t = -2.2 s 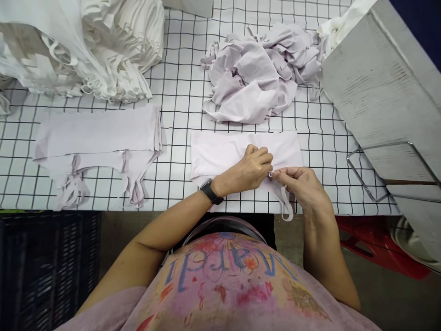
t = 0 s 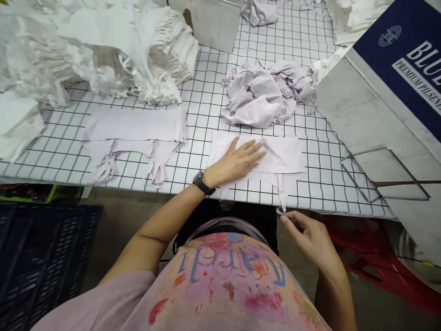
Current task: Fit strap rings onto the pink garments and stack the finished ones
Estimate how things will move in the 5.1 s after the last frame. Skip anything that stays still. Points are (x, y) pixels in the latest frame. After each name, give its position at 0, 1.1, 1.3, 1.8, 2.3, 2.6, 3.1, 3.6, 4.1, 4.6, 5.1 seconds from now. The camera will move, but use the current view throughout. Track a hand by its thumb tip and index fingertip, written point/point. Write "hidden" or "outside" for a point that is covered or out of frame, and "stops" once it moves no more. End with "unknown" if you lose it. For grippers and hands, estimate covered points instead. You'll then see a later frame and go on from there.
left hand: (256, 163)/(264, 153) (235, 173)/(244, 156) (234, 173)/(242, 156) (231, 179)/(241, 178) (235, 184)/(245, 186) (232, 175)/(239, 170) (235, 165)/(236, 167) (239, 165)/(240, 167) (244, 169)/(239, 173) stops
right hand: (278, 216)/(279, 224) (281, 269)/(269, 256) (295, 261)/(285, 254) (258, 195)/(254, 185) (252, 192)/(250, 188) (251, 189)/(248, 191) (249, 185)/(246, 187) (244, 174)/(245, 182) (239, 169)/(247, 181) (242, 170)/(252, 181) (238, 170)/(250, 181)

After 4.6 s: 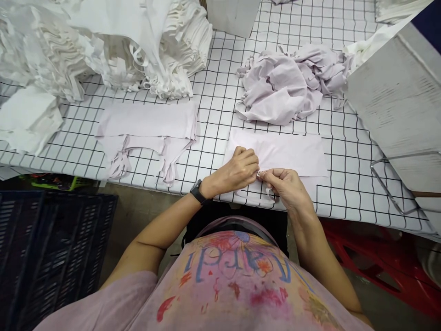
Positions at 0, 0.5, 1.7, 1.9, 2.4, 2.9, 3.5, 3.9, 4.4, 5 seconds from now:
right hand: (258, 172)/(268, 184) (255, 172)/(267, 185) (256, 175)/(271, 187) (255, 175)/(270, 187) (254, 175)/(270, 187) (257, 176)/(271, 185) (260, 176)/(263, 181) (256, 181)/(264, 188) stops

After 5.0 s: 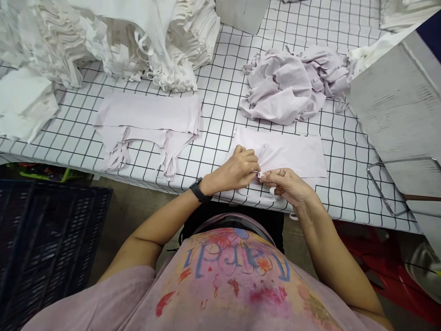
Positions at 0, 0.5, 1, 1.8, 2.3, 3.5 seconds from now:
left hand: (255, 170)/(252, 177) (256, 170)/(253, 176) (255, 171)/(253, 177) (255, 170)/(252, 177) (254, 169)/(253, 178) (259, 166)/(260, 172)

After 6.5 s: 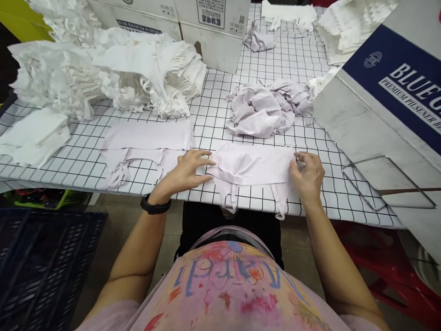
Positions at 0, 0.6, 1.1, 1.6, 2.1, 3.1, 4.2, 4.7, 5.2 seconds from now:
pink strappy garment: (252, 169) (255, 167) (258, 162) (259, 162) (257, 165) (252, 165) (255, 161) (261, 162) (165, 224)
left hand: (214, 175)/(217, 167) (211, 145)/(214, 145) (215, 144)/(218, 134) (236, 164)/(233, 161) (238, 185)/(235, 164) (228, 217)/(224, 219) (217, 144)/(216, 137) (211, 140)/(212, 137) (13, 229)/outside
right hand: (292, 159)/(291, 153) (297, 150)/(299, 152) (302, 147)/(302, 146) (242, 188)/(228, 175) (282, 195)/(279, 193) (281, 214)/(285, 216) (298, 147)/(298, 146) (311, 149)/(313, 142) (234, 214)/(233, 207)

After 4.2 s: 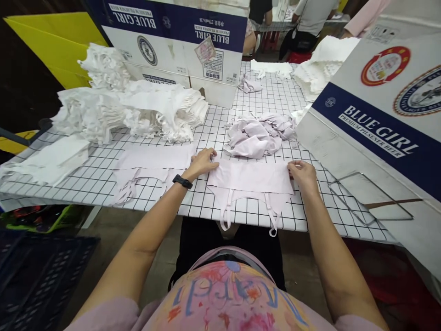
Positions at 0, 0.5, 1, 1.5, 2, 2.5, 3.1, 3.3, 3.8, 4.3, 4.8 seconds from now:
pink strappy garment: (250, 179) (253, 179) (131, 248) (137, 181) (153, 165) (154, 163) (141, 161) (142, 159) (147, 160) stops
left hand: (216, 164)/(216, 158) (211, 161)/(212, 158) (47, 232)/(40, 229) (94, 171)/(98, 162) (123, 153)/(127, 146) (125, 152)/(128, 145) (174, 178)/(175, 171) (187, 183)/(189, 173) (193, 175)/(197, 170) (239, 155)/(245, 154) (251, 135)/(245, 141)
right hand: (287, 166)/(288, 165) (296, 168)/(297, 162) (229, 224)/(229, 218) (176, 164)/(179, 163) (188, 150)/(190, 153) (191, 149)/(192, 151) (193, 150)/(192, 151) (194, 146)/(193, 148) (226, 166)/(225, 167) (258, 159)/(260, 149) (252, 159)/(253, 161)

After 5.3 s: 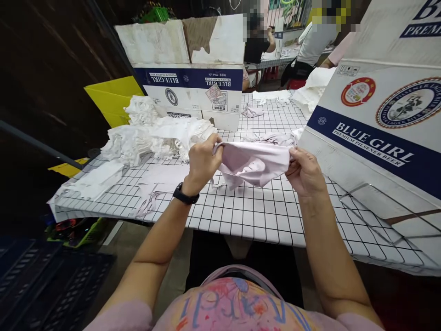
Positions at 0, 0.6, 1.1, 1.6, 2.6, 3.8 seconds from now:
pink strappy garment: (252, 163) (269, 163) (265, 167) (263, 168) (238, 173) (272, 203)
left hand: (219, 147)/(221, 147) (223, 160)/(223, 160) (224, 161)/(224, 162) (231, 175)/(233, 170) (217, 140)/(223, 143) (260, 163)/(270, 171)
right hand: (288, 148)/(290, 156) (314, 138)/(317, 153) (297, 147)/(292, 151) (286, 147)/(282, 148) (256, 171)/(257, 177) (265, 187)/(283, 192)

